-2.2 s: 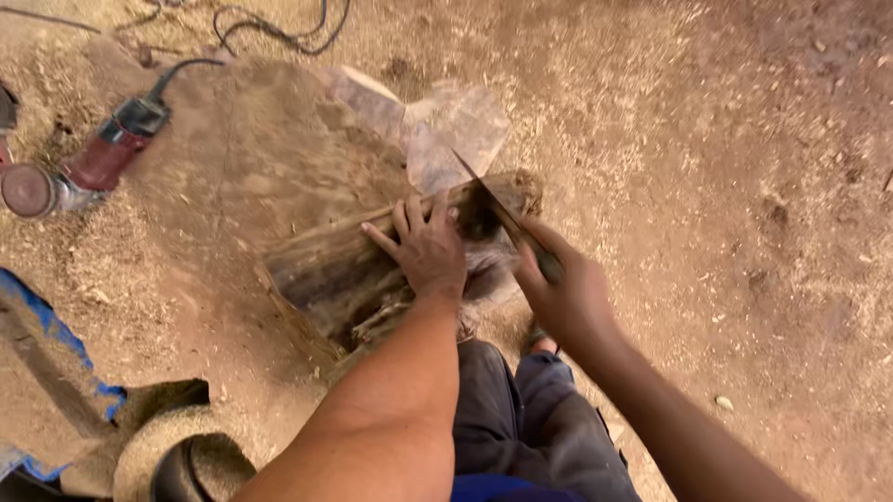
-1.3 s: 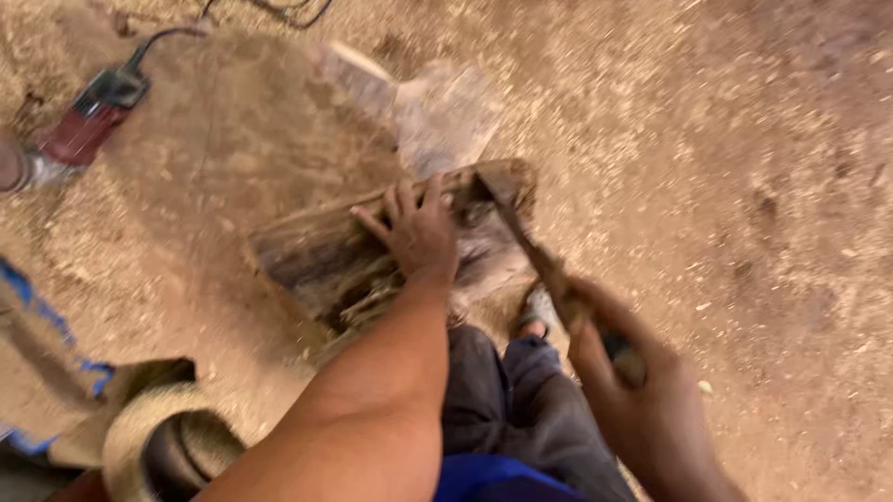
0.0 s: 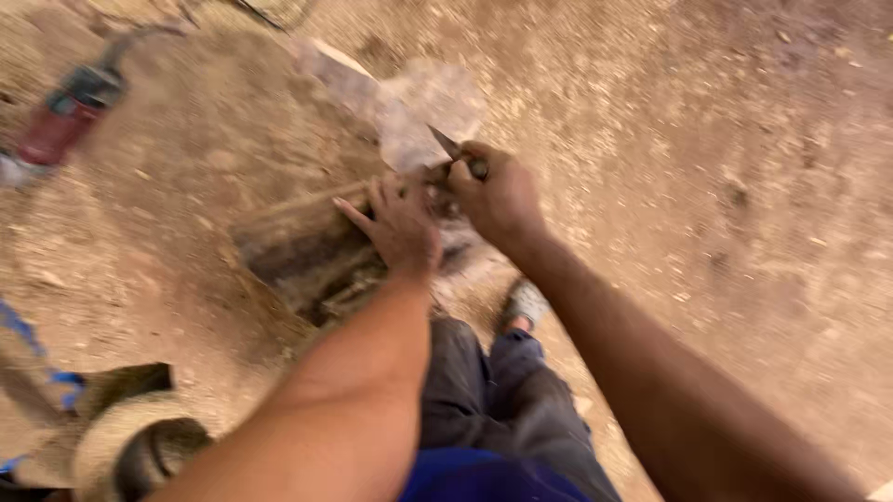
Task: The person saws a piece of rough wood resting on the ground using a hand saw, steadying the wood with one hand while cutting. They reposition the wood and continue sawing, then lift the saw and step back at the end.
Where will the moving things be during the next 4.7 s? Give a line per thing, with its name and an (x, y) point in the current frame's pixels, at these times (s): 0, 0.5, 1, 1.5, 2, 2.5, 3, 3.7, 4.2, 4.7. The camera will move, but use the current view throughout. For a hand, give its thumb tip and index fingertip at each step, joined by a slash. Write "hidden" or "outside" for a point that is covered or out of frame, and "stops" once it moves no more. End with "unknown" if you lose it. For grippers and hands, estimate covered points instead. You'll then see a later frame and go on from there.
hand saw: (459, 153) (456, 149) (457, 159) (460, 164) (441, 170) (449, 160) (452, 159) (438, 138) (463, 183) (471, 205)
left hand: (426, 192)/(418, 167) (426, 185)/(417, 166) (428, 190)/(417, 168) (428, 190)/(411, 179) (414, 188)/(394, 167) (409, 187)/(397, 170) (416, 186)/(399, 164) (421, 185)/(402, 162) (411, 184)/(395, 162) (409, 190)/(395, 171)
right hand: (452, 171)/(458, 148) (450, 162)/(460, 147) (450, 170)/(451, 166) (457, 179)/(462, 160) (424, 179)/(436, 149) (443, 169)/(446, 152) (457, 188)/(464, 169) (436, 146)/(445, 130) (474, 214)/(480, 195) (481, 237)/(484, 208)

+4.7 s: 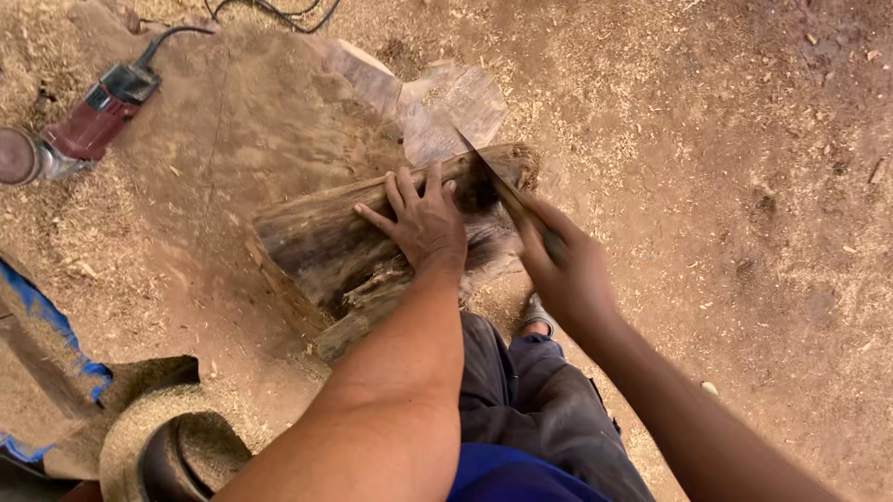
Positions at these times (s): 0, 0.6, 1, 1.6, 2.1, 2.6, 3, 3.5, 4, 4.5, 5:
hand saw: (513, 202) (491, 156) (485, 152) (490, 160) (554, 258) (525, 216) (485, 149) (481, 137) (483, 142) (492, 153) (494, 149)
left hand: (448, 187)/(434, 169) (454, 181)/(435, 164) (443, 227)/(398, 194) (459, 218)/(419, 174) (463, 221)/(427, 175) (462, 215)/(425, 175) (463, 216)/(428, 178) (471, 213)/(429, 175) stops
right hand: (524, 234)/(526, 205) (496, 183)/(499, 161) (476, 170)/(491, 142) (482, 181)/(498, 155) (562, 290)/(566, 245) (526, 248)/(534, 215) (479, 157)/(484, 144) (476, 142)/(483, 125) (484, 149)/(490, 142) (506, 179)/(504, 159) (499, 163)/(498, 149)

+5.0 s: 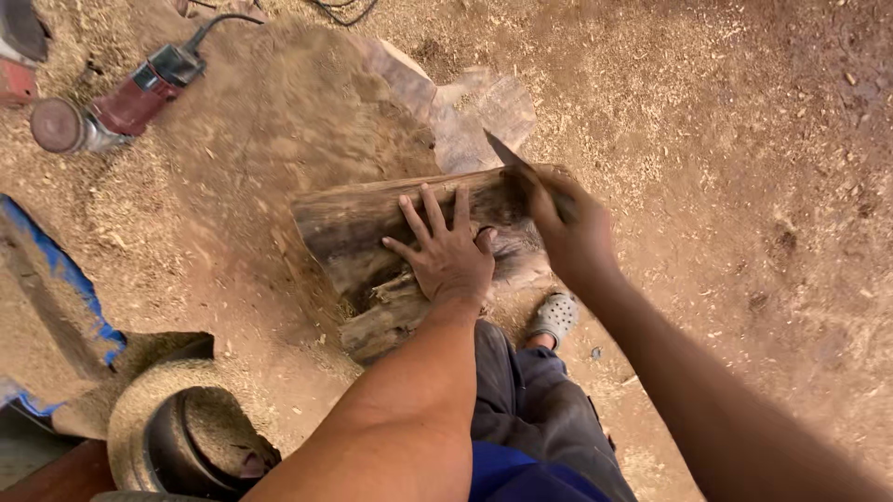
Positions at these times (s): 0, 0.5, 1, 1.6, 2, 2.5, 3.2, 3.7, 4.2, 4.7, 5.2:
hand saw: (527, 174) (532, 187) (523, 173) (511, 158) (580, 245) (575, 237) (534, 180) (537, 190) (499, 174) (501, 159) (505, 138)
rough gnarled log piece: (419, 254) (422, 251) (420, 254) (419, 251) (428, 255) (426, 255) (416, 255) (420, 247) (403, 234) (401, 221) (394, 208)
left hand: (488, 232)/(459, 186) (489, 225)/(459, 184) (489, 231)/(459, 186) (490, 233)/(461, 192) (493, 237)/(465, 190) (495, 235)/(467, 190) (496, 234)/(467, 191) (495, 226)/(460, 188) (432, 181)/(393, 165) (415, 172)/(386, 156) (405, 148)/(376, 146)
right hand: (531, 189)/(531, 174) (540, 215)/(549, 194) (534, 200)/(537, 185) (508, 170)/(518, 190) (590, 266)/(594, 245) (596, 272)/(603, 255) (540, 209)/(545, 190) (542, 214)/(547, 189) (495, 189)/(511, 160) (493, 175)/(505, 150) (482, 142)/(502, 150)

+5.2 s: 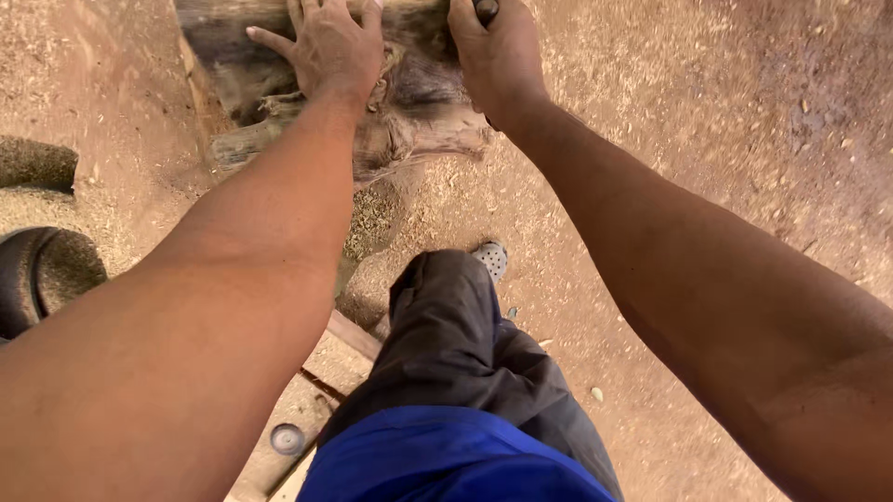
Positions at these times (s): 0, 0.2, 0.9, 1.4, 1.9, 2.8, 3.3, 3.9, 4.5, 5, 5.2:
hand saw: (483, 14) (472, 4) outside outside outside outside outside (554, 103) (443, 412) outside outside
rough gnarled log piece: (342, 77) (348, 83) (337, 82) (349, 81) (346, 83) (339, 85) (429, 126) (518, 259) (483, 495) outside outside
left hand: (370, 2)/outside outside (208, 100)/(281, 131) (263, 137)/(312, 165) (267, 153)/(326, 163) (309, 151)/(332, 140) (387, 209)/(411, 184) (487, 346)/(509, 312) outside outside outside
right hand: (457, 5)/(475, 34) (463, 0)/outside (471, 4)/outside outside outside outside outside (570, 95)/(578, 95) (448, 406)/(457, 399) outside outside

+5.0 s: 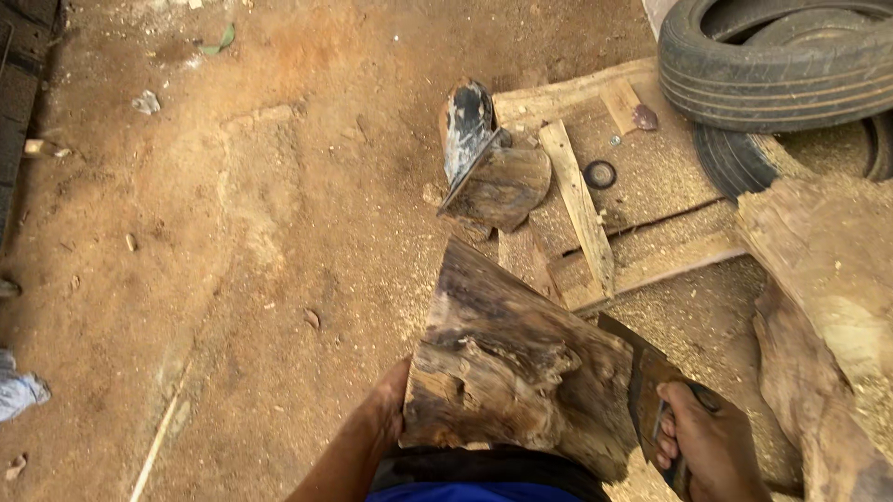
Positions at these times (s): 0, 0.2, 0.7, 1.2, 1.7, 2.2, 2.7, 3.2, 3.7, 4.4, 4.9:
hand saw: (652, 379) (636, 363) (533, 258) (328, 95) (294, 129) (226, 124) (196, 134) (296, 123) (448, 185) (508, 266) (492, 232)
rough gnarled log piece: (516, 370) (505, 344) (405, 250) (249, 181) (225, 212) (174, 228) (182, 254) (248, 221) (370, 150) (508, 190) (555, 170)
left hand: (425, 353)/(447, 373) (426, 328)/(447, 340) (322, 247)/(353, 266) (175, 233)/(217, 244) (164, 250)/(204, 265) (111, 296)/(155, 304) (138, 360)/(182, 356) (181, 299)/(220, 306) (318, 118)/(335, 159) (529, 130)/(518, 157) (611, 124)/(600, 127)
right hand: (661, 386)/(662, 405) (645, 372)/(645, 390) (530, 271)/(527, 292) (308, 115)/(335, 124) (275, 150)/(289, 168) (204, 138)/(228, 151) (182, 151)/(213, 152) (284, 139)/(305, 150) (438, 189)/(428, 204) (513, 269)/(501, 270) (509, 245)/(500, 240)

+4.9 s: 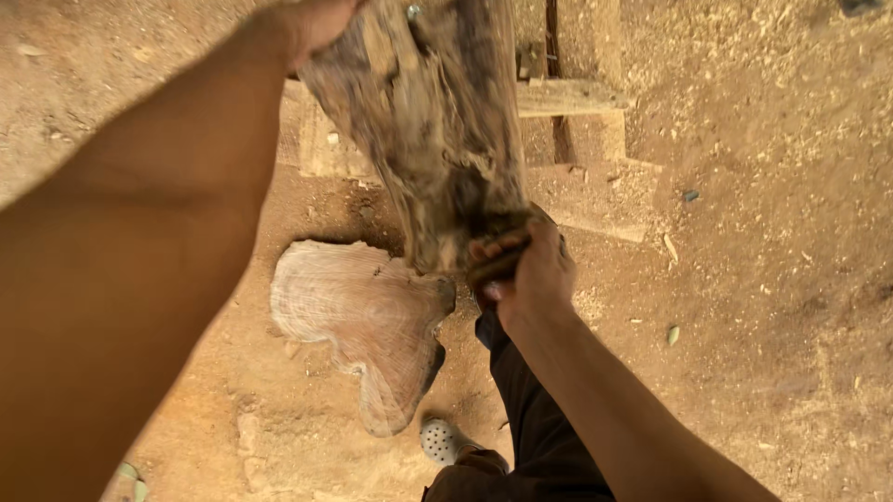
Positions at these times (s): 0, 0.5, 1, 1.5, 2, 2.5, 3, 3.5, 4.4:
hand saw: (509, 244) (452, 223) (477, 190) (448, 215) (466, 234) (424, 256) (354, 285) (350, 298) (335, 267)
rough gnarled log piece: (433, 119) (398, 130) (428, 121) (421, 111) (446, 116) (422, 149) (362, 184) (344, 196) (304, 168)
left hand: outside/(360, 11) (288, 111)/(280, 95) outside (294, 492)/(278, 479) (101, 409)/(99, 395) outside (231, 56)/(259, 60) (335, 148)/(358, 86) (261, 135)/(283, 85)
right hand: (535, 224)/(527, 238) (483, 199)/(466, 200) (495, 164)/(482, 168) (474, 193)/(460, 193) (473, 211)/(455, 208) (444, 237)/(431, 228) (383, 267)/(365, 256) (350, 298)/(358, 297) (324, 264)/(349, 272)

